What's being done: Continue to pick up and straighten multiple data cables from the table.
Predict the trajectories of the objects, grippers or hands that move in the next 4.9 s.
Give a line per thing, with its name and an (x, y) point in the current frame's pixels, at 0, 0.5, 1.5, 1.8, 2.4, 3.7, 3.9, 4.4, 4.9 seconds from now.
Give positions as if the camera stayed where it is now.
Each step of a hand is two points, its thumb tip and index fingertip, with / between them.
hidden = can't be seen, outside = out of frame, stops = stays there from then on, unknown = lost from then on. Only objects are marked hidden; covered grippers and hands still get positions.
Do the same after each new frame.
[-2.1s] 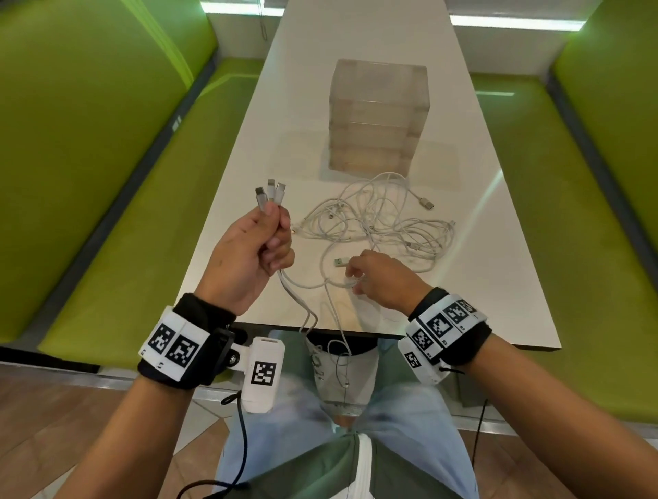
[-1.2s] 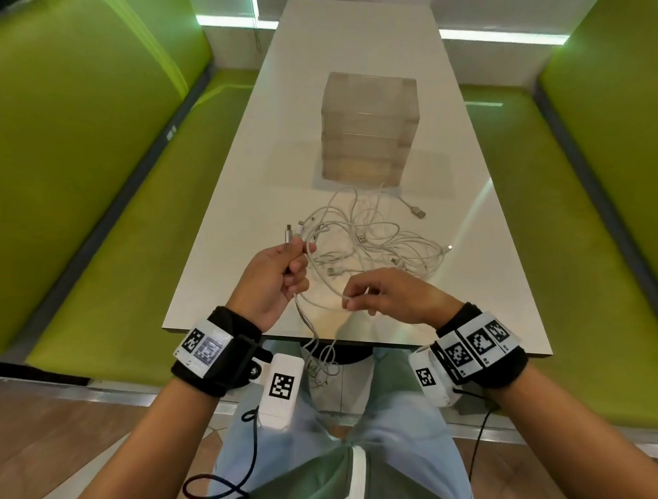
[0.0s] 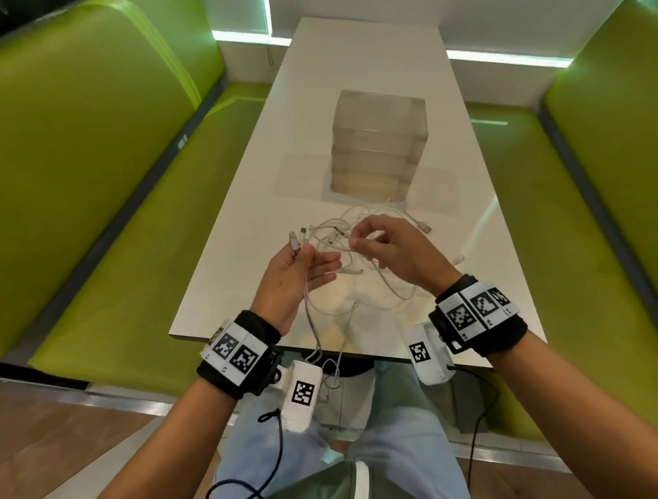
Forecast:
bunch of white data cables: (305, 283) (325, 263) (299, 256) (306, 256) (276, 258) (276, 259) (281, 263) (289, 268) (301, 275)
tangle of white data cables: (360, 252) (378, 255) (359, 263) (363, 268) (355, 263) (359, 250) stops
left hand: (308, 243)/(323, 253) (330, 231)/(339, 223) (301, 220)/(318, 232) (322, 228)/(329, 240) (290, 223)/(288, 238) (268, 207)/(284, 227) (272, 213)/(289, 232) (280, 219)/(295, 244) (306, 235)/(316, 253)
right hand: (349, 241)/(352, 245) (341, 240)/(340, 245) (344, 223)/(346, 243) (333, 229)/(339, 247) (352, 234)/(342, 239) (349, 317)/(339, 305) (348, 328)/(336, 329) (387, 314)/(401, 305) (404, 291)/(397, 290)

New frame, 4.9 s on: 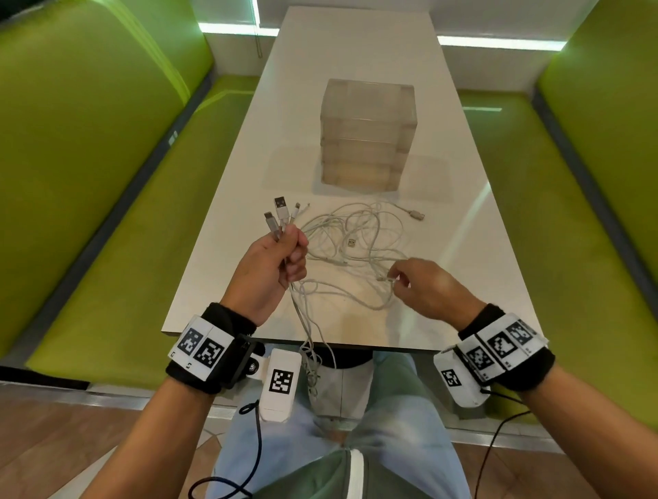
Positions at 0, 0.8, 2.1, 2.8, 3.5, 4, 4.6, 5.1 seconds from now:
bunch of white data cables: (290, 268) (325, 267) (263, 233) (305, 243) (286, 266) (281, 280) (232, 269) (259, 280)
tangle of white data cables: (352, 242) (350, 248) (336, 256) (351, 264) (345, 267) (349, 264) (335, 264) (347, 260)
left hand: (294, 226)/(304, 245) (328, 227)/(349, 230) (259, 186)/(276, 199) (322, 208)/(324, 219) (302, 235)/(298, 250) (306, 252)/(307, 253) (233, 226)/(243, 242) (264, 237)/(271, 248)
right hand: (396, 281)/(390, 280) (332, 252)/(343, 258) (362, 224)/(364, 240) (334, 243)/(334, 240) (359, 245)/(351, 231) (368, 226)/(367, 228) (381, 284)/(380, 287) (326, 293)/(317, 268)

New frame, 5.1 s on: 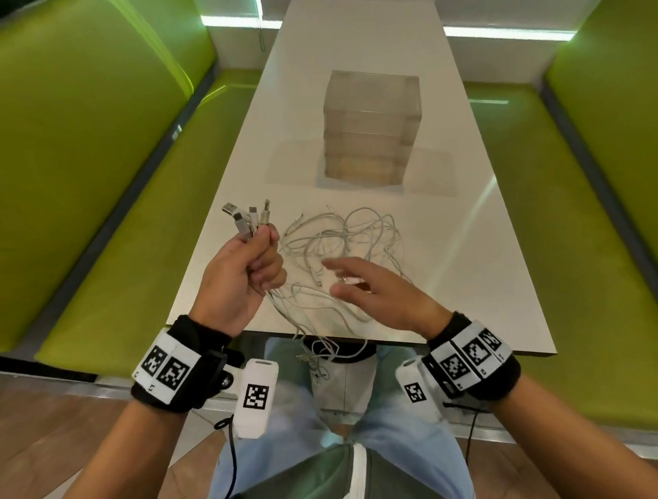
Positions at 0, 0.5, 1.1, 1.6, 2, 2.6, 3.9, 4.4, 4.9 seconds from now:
bunch of white data cables: (262, 273) (286, 266) (264, 278) (254, 294) (257, 295) (296, 264) (254, 243) (271, 232) (294, 245)
tangle of white data cables: (344, 245) (344, 245) (344, 245) (351, 249) (332, 261) (349, 263) (342, 241) (359, 256) (359, 257)
left hand: (266, 230)/(274, 241) (281, 204)/(291, 220) (259, 239)/(270, 244) (253, 259)/(262, 261) (259, 256)/(267, 259) (295, 226)/(312, 228) (249, 190)/(264, 201) (266, 176)/(276, 194) (320, 207)/(321, 216)
right hand: (330, 286)/(320, 262) (280, 316)/(299, 339) (311, 294)/(305, 287) (313, 277)/(328, 281) (340, 237)/(339, 237) (321, 224)/(313, 223) (335, 186)/(332, 203) (336, 225)/(337, 232) (327, 204)/(324, 215)

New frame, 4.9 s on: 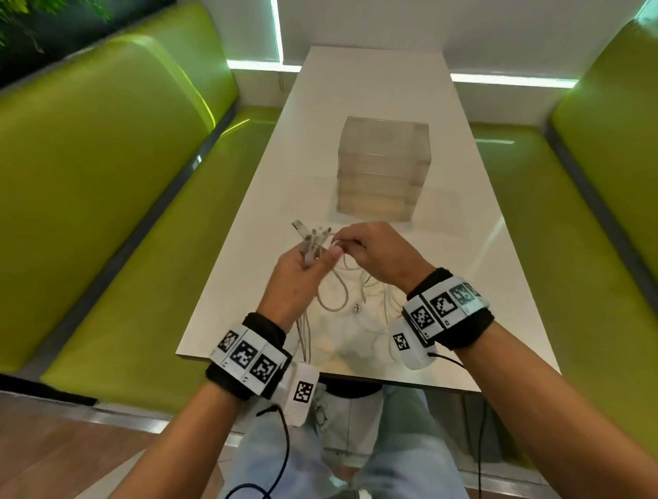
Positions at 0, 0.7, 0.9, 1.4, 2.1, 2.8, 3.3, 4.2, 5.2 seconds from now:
bunch of white data cables: (306, 283) (234, 271) (290, 278) (285, 277) (295, 294) (321, 336) (280, 303) (292, 308) (263, 276)
tangle of white data cables: (370, 298) (392, 295) (384, 305) (386, 296) (393, 312) stops
left hand: (334, 247)/(334, 256) (235, 221)/(236, 240) (305, 241)/(308, 258) (286, 231)/(295, 247) (311, 257)/(317, 275) (341, 332)/(326, 358) (301, 264)/(300, 287) (319, 270)/(323, 297) (257, 214)/(276, 245)
right hand: (339, 243)/(336, 253) (389, 250)/(383, 260) (350, 256)/(346, 262) (363, 257)/(360, 257) (320, 307)/(309, 268) (344, 292)/(328, 287) (327, 301)/(315, 275) (345, 295)/(345, 243) (335, 377)/(329, 354)

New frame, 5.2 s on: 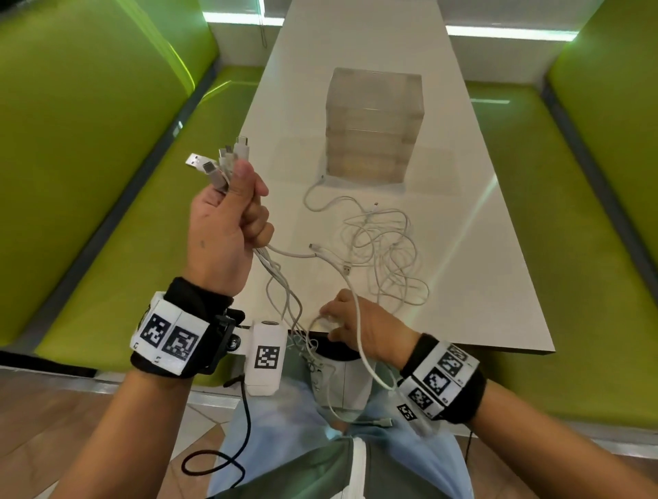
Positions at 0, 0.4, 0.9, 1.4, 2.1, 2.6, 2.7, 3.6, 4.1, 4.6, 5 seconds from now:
bunch of white data cables: (249, 231) (246, 229) (258, 235) (278, 254) (286, 257) (305, 257) (305, 256) (309, 251) (244, 236) (295, 258) (257, 250)
tangle of white data cables: (378, 247) (378, 247) (378, 247) (374, 230) (377, 227) (384, 223) (383, 223) (379, 263) (369, 248) (353, 257) (353, 252)
left hand: (239, 165)/(260, 197) (237, 160)/(257, 192) (252, 167)/(268, 199) (278, 209)/(289, 222) (286, 224)/(299, 235) (302, 216)/(327, 216) (302, 217)/(326, 216) (335, 221)/(339, 219) (239, 185)/(243, 200) (312, 217)/(326, 218) (263, 201)/(263, 218)
right hand: (328, 335)/(321, 314) (330, 372)/(331, 367) (363, 288)/(344, 289) (349, 269)/(349, 260) (355, 262)/(350, 264) (317, 244)/(316, 245) (318, 243)/(317, 247) (333, 218)/(340, 248) (376, 215)/(376, 234) (316, 237)/(327, 258) (338, 250)/(348, 266)

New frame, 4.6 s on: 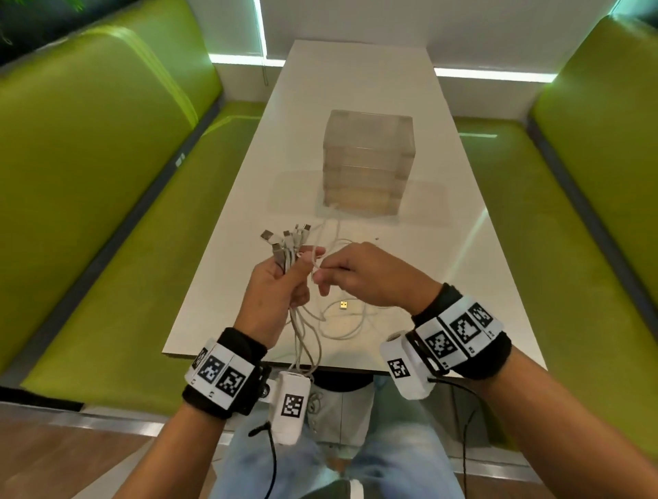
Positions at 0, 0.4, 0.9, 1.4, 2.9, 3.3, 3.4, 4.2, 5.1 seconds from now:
bunch of white data cables: (292, 293) (255, 285) (242, 275) (306, 287) (305, 304) (306, 302) (302, 305) (269, 292) (268, 301)
tangle of white data cables: (347, 298) (348, 290) (347, 275) (348, 287) (380, 253) (380, 253) (380, 253) (380, 253) (359, 268)
left hand: (309, 253)/(322, 254) (261, 238)/(261, 255) (246, 229)/(248, 243) (332, 259)/(331, 268) (326, 283)/(337, 281) (328, 283)/(327, 255) (333, 281)/(322, 254) (272, 238)/(279, 257) (279, 259)/(283, 271)
right hand: (313, 272)/(323, 292) (334, 284)/(344, 300) (367, 241)/(357, 251) (333, 256)/(333, 264) (331, 301)/(326, 297) (327, 298)/(327, 300) (329, 299)/(329, 302) (357, 400)/(333, 379) (326, 327)/(329, 328)

